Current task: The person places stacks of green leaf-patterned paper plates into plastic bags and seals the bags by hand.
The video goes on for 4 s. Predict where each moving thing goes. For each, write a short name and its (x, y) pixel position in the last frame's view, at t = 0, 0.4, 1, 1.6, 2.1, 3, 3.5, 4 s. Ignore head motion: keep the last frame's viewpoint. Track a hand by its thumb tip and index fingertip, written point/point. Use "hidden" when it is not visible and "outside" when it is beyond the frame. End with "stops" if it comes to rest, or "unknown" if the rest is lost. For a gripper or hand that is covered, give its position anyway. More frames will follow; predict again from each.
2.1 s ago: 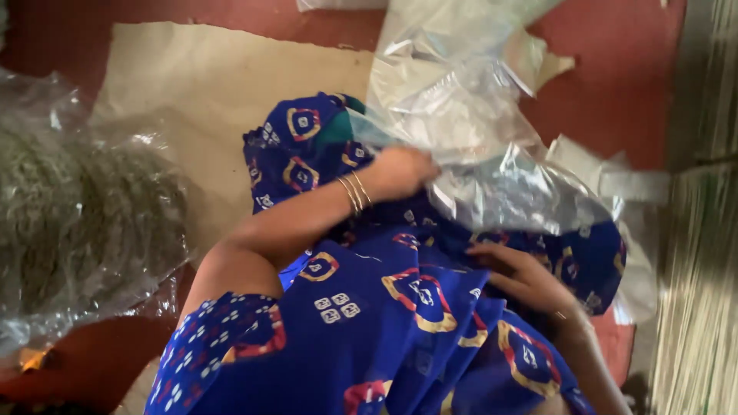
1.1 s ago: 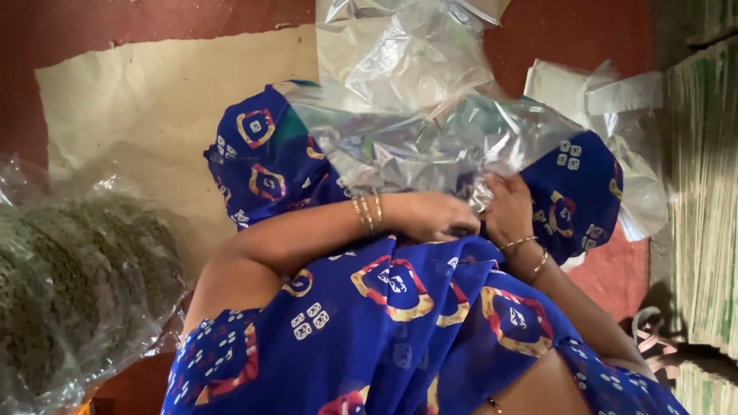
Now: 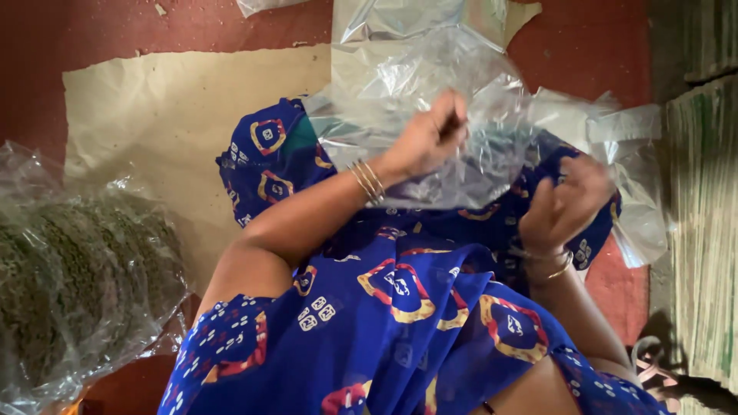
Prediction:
clear plastic bag: (432, 127) (417, 107) (431, 84) (433, 101) (368, 91) (400, 109) (403, 107) (385, 108)
left hand: (463, 132)/(458, 122) (416, 126)/(425, 112) (415, 35)/outside (408, 74)/outside (384, 61)/(360, 0) (412, 108)/(419, 51) (357, 56)/(346, 2) (418, 117)/(415, 70)
right hand: (545, 170)/(563, 153) (447, 191)/(451, 138) (450, 190)/(460, 139) (417, 152)/(417, 111) (408, 163)/(409, 121) (388, 188)/(394, 142) (407, 196)/(384, 137) (415, 176)/(428, 120)

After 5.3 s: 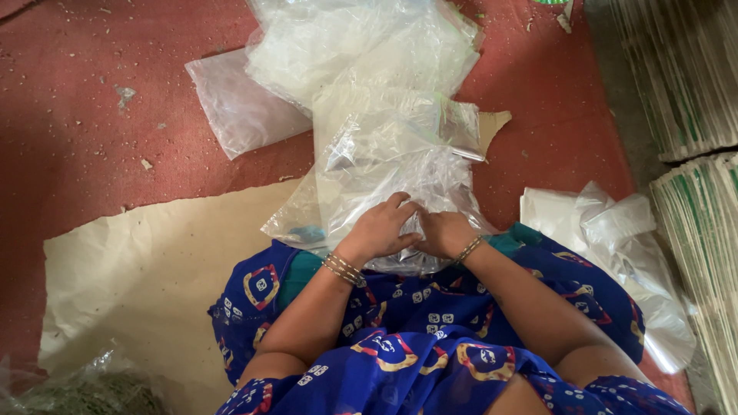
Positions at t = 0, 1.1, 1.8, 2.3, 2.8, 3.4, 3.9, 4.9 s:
clear plastic bag: (386, 202) (384, 202) (399, 207) (396, 210) (417, 197) (387, 161) (392, 173) (433, 199)
stack of green leaf-patterned plates: hidden (556, 18) (552, 97) (567, 79) (527, 143) (474, 228) (442, 214) (441, 229)
left hand: (417, 239)/(418, 206) (422, 218)/(421, 195) (419, 202)/(417, 178) (420, 203)/(416, 183) (424, 167)/(417, 157) (397, 157)/(402, 147) (387, 201)/(399, 191) (361, 282)/(360, 272)
right hand: (414, 246)/(422, 206) (411, 245)/(422, 213) (571, 145)/(583, 166) (596, 128)/(604, 129) unknown

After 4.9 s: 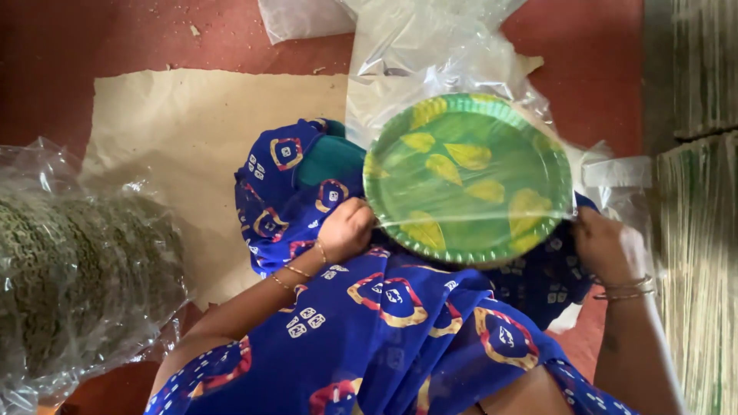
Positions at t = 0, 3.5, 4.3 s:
clear plastic bag: (467, 144) outside hidden
stack of green leaf-patterned plates: (467, 179) outside hidden
clear plastic bag: hidden (409, 103) (491, 67)
left hand: (366, 215)/(367, 205) (210, 155)/(175, 116) unknown
right hand: (582, 219)/(582, 214) (448, 140)/(451, 129) (571, 83)/(569, 91)

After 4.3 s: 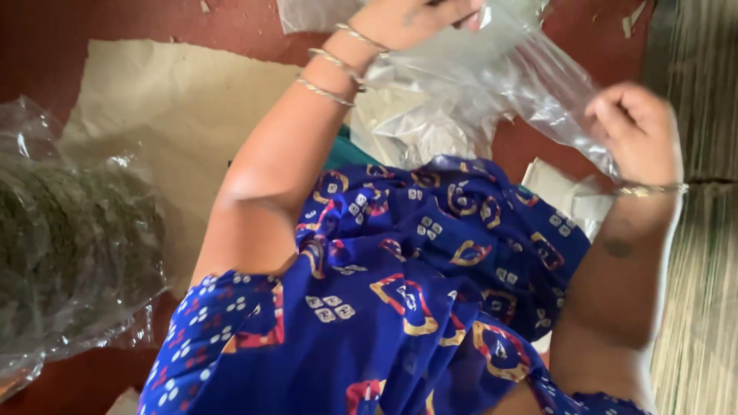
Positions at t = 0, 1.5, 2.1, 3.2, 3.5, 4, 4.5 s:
clear plastic bag: (525, 81) (464, 201) (506, 153) (453, 151) (451, 159) (448, 167) (467, 173)
stack of green leaf-patterned plates: hidden hidden hidden hidden hidden outside (670, 80)
right hand: (603, 103)/(600, 111) (502, 210)/(495, 210) (554, 207)/(549, 212) (504, 174)/(507, 161) (459, 219)/(473, 190) (464, 227)/(472, 192) (708, 152)/(672, 178)

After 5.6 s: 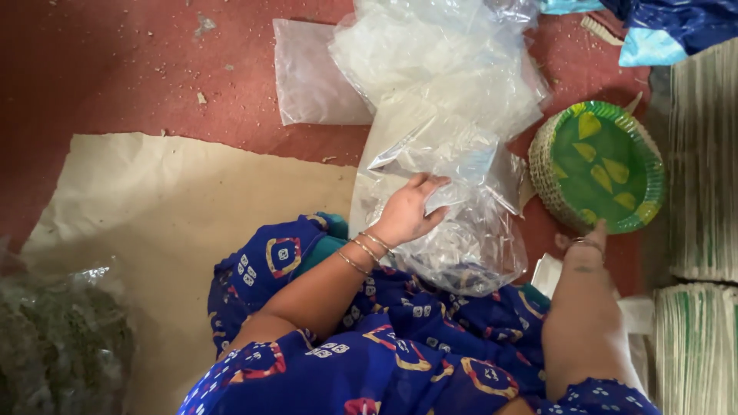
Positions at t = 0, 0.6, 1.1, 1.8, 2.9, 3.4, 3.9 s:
clear plastic bag: (450, 231) (447, 234) (462, 215) (474, 179) (467, 190) (463, 204) (478, 229)
stack of green leaf-patterned plates: (600, 167) (631, 157) (573, 202) (484, 270) (475, 254) (467, 262) (487, 260)
left hand: (447, 210)/(449, 181) (444, 212)/(449, 181) (448, 173)/(456, 163) (450, 189)/(458, 171) (377, 206)/(379, 198) (375, 254)/(363, 246) (400, 273)/(390, 267)
right hand: (604, 214)/(585, 215) (644, 206)/(643, 212) unknown

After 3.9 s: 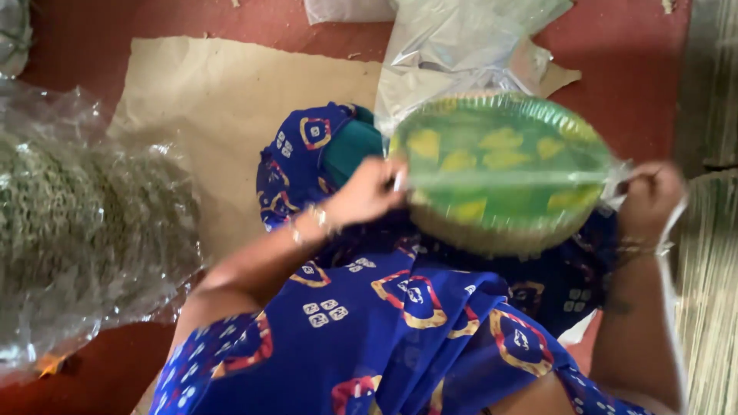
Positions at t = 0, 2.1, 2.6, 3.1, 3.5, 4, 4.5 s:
clear plastic bag: (496, 138) (301, 118) hidden hidden hidden hidden hidden
stack of green leaf-patterned plates: (504, 173) (269, 123) hidden hidden hidden hidden hidden
left hand: (406, 189)/(394, 183) (320, 131)/(353, 115) unknown

